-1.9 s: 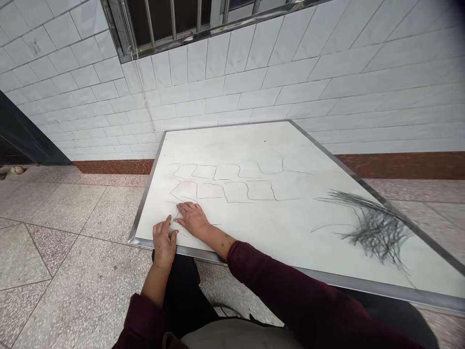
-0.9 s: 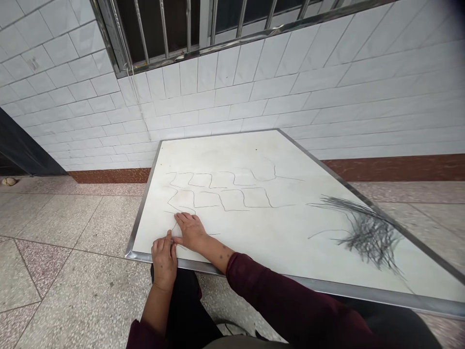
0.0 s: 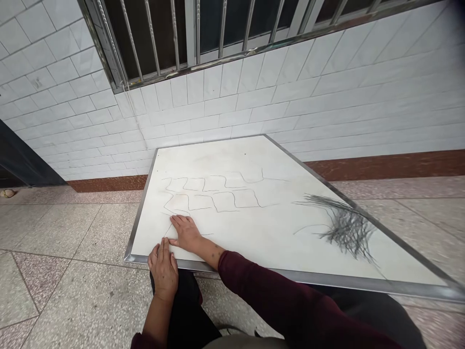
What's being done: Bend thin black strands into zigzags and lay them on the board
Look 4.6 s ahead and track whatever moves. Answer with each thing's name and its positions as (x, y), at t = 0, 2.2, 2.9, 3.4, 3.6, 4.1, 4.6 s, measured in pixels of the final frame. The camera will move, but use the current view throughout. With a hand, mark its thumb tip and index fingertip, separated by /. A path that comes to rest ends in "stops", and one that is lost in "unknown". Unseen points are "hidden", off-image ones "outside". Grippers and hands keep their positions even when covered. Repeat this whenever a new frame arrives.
thin black strand: (314, 226) (314, 226) (322, 220) (325, 218) (328, 247) (362, 304) outside
left hand: (170, 253)/(168, 238) (207, 310)/(210, 295) (227, 291)/(225, 282) (240, 284)/(237, 278) (263, 249)/(254, 243) (305, 261)/(295, 247) (314, 286)/(312, 266)

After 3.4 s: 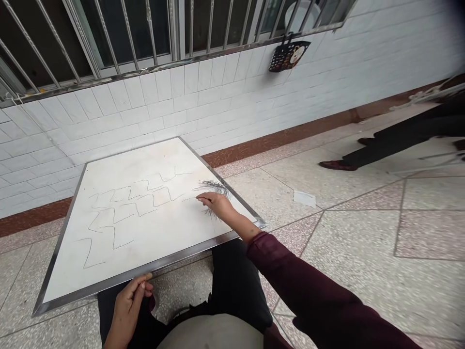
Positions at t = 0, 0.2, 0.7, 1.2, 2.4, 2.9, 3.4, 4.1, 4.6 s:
thin black strand: (200, 201) (197, 223) (200, 259) (210, 284) (202, 291) (200, 283) (190, 257) (165, 242) (159, 256)
left hand: (144, 280)/(149, 274) (148, 245)/(151, 239) (171, 243)/(174, 232) (173, 261)/(180, 244) (158, 261)/(162, 239) (154, 267)/(165, 248) (123, 251)/(124, 229) (148, 255)/(149, 237) (150, 259)/(153, 238)
right hand: (200, 199)/(196, 199) (192, 211)/(184, 210) (183, 241)/(174, 241) (180, 259)/(171, 263) (179, 257)/(167, 253) (171, 262)/(160, 265) (175, 244)/(165, 244) (169, 248)/(164, 242) (164, 257)/(160, 255)

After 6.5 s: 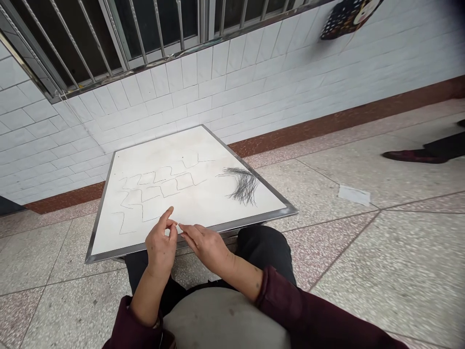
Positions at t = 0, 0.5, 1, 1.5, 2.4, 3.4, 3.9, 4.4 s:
thin black strand: (177, 224) (175, 227) (174, 228) (179, 212) (163, 220) (165, 224) (165, 226) (174, 229)
left hand: (171, 225)/(170, 208) (168, 225)/(167, 209) (161, 221)/(161, 207) (150, 213)/(144, 199) (171, 227)/(169, 221) (173, 228)/(170, 225) (175, 231)/(172, 224) (184, 238)/(182, 229)
right hand: (184, 234)/(179, 226) (183, 237)/(177, 230) (181, 239)/(179, 243) (187, 229)/(185, 232) (179, 241)/(177, 242) (179, 245)/(177, 239) (180, 247)/(177, 242) (189, 252)/(182, 249)

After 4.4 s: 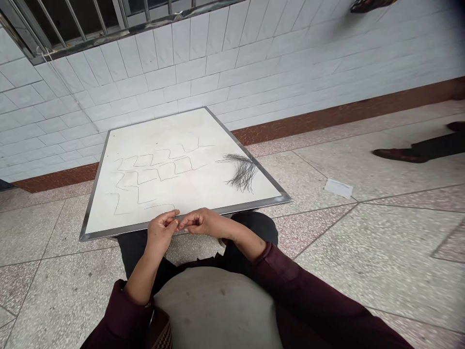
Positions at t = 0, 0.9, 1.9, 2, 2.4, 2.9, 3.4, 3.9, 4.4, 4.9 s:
thin black strand: (171, 210) (165, 208) (166, 203) (167, 201) (167, 201) (169, 202) (168, 202) (172, 204) (182, 205) (178, 214)
left hand: (181, 220)/(179, 211) (177, 214)/(172, 203) (179, 214)/(173, 202) (178, 214)/(173, 202) (175, 212)/(173, 206) (173, 211)/(173, 209) (173, 211)/(173, 207) (176, 214)/(177, 210) (183, 218)/(180, 210) (169, 216)/(170, 202)
right hand: (185, 232)/(178, 230) (184, 219)/(182, 216) (187, 213)/(186, 215) (187, 213)/(186, 216) (186, 215)/(185, 217) (191, 218)/(189, 220) (189, 224)/(184, 219) (192, 220)/(184, 222) (187, 204)/(182, 204) (188, 211)/(180, 210)

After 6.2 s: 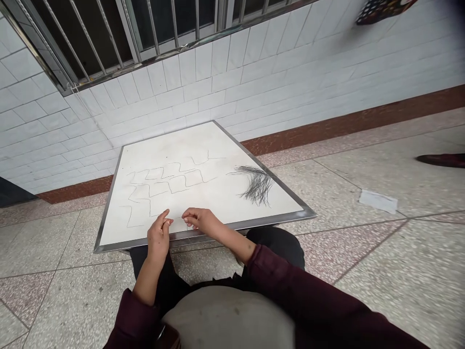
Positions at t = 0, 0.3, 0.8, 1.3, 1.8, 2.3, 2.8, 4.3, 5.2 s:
thin black strand: (178, 218) (175, 214) (173, 196) (173, 201) (175, 201) (172, 197) (174, 211) (183, 229) (183, 231)
left hand: (168, 220)/(168, 210) (166, 215)/(166, 206) (161, 200)/(164, 194) (160, 200)/(164, 194) (160, 199)/(165, 193) (155, 196)/(147, 189) (178, 214)/(177, 208) (188, 232)/(185, 221) (187, 230)/(185, 222)
right hand: (185, 219)/(183, 220) (181, 215)/(181, 216) (176, 201)/(175, 201) (176, 210)/(174, 202) (182, 213)/(178, 213) (181, 206)/(177, 206) (184, 220)/(179, 219) (191, 228)/(187, 228) (190, 235)/(189, 230)

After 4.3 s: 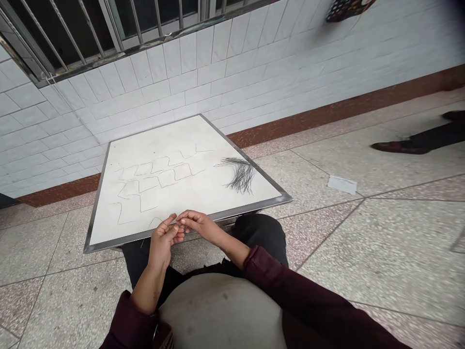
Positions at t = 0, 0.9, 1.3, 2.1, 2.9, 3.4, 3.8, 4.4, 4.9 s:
thin black strand: (173, 222) (173, 224) (174, 223) (177, 226) (176, 227) (165, 216) (163, 198) (163, 196) (164, 194)
left hand: (178, 224)/(175, 214) (176, 222)/(175, 216) (180, 223)/(177, 215) (184, 231)/(179, 218) (184, 235)/(181, 222) (176, 233)/(177, 218) (169, 213)/(170, 203) (165, 218)/(165, 210) (162, 211)/(165, 204)
right hand: (181, 220)/(177, 221) (180, 227)/(179, 222) (182, 226)/(182, 224) (186, 226)/(185, 225) (192, 219)/(193, 221) (184, 233)/(176, 232) (175, 214)/(168, 215) (172, 202)/(169, 204) (172, 203)/(169, 201)

